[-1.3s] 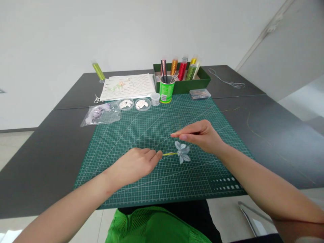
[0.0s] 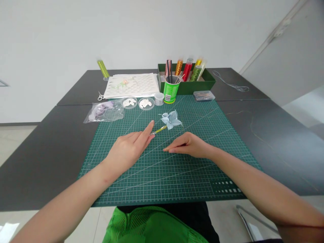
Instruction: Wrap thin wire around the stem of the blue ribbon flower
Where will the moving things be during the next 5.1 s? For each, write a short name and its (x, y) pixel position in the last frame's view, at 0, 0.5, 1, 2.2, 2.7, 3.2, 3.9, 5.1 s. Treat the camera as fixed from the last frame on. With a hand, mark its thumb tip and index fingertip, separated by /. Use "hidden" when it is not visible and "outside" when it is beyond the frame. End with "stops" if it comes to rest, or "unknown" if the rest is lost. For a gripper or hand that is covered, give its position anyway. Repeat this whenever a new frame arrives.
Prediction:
blue ribbon flower with green stem: (170, 122) (166, 118) (169, 121) (191, 159) (197, 163) (177, 130) (157, 105) (166, 119)
long thin yellow-green wire: (242, 111) (242, 111) (245, 111) (251, 111) (248, 111) (242, 114) (234, 118) (244, 119)
left hand: (152, 138)/(154, 127) (150, 136)/(152, 130) (154, 141)/(157, 134) (170, 168)/(164, 166) (169, 171)/(169, 169) (154, 146)/(154, 146) (144, 127)/(142, 128) (151, 138)/(156, 130)
right hand: (169, 154)/(163, 151) (174, 126)/(174, 134) (164, 149)/(155, 143) (179, 133)/(169, 133) (172, 137)/(164, 137) unknown

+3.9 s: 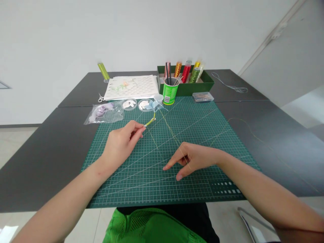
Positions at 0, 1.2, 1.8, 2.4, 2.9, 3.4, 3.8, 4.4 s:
blue ribbon flower with green stem: (156, 107) (165, 120) (172, 128) (170, 132) (163, 122) (162, 121) (166, 126) (164, 120)
long thin yellow-green wire: (230, 119) (240, 120) (240, 119) (238, 120) stops
left hand: (143, 128)/(142, 129) (150, 139)/(154, 131) (155, 145)/(160, 137) (151, 145)/(157, 139) (150, 139)/(154, 133) (150, 139)/(154, 133) (151, 142)/(156, 136) (152, 140)/(156, 134)
right hand: (178, 184)/(163, 171) (173, 136)/(166, 130) (171, 135)/(173, 134) (201, 107)/(200, 110) (196, 117)/(196, 100) (174, 131)/(174, 136) (179, 125)/(176, 132) (199, 112)/(196, 101)

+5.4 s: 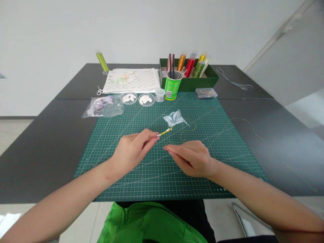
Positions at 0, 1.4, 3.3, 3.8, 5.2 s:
blue ribbon flower with green stem: (173, 120) (178, 131) (178, 130) (169, 117) (177, 133)
left hand: (158, 139)/(157, 136) (152, 143)/(155, 140) (153, 142)/(156, 140) (154, 136)/(157, 130) (159, 144)/(156, 145)
right hand: (172, 153)/(165, 151) (166, 147)/(161, 145) (167, 146)/(162, 145) (170, 135)/(169, 142) (182, 148)/(171, 149)

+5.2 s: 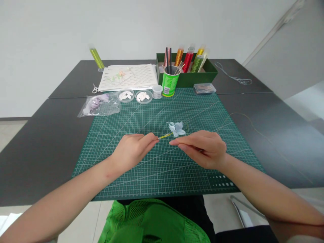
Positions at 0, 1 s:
blue ribbon flower with green stem: (175, 130) (189, 156)
left hand: (157, 142)/(154, 143) (168, 163)/(166, 166)
right hand: (180, 145)/(169, 147) (173, 136)/(164, 135)

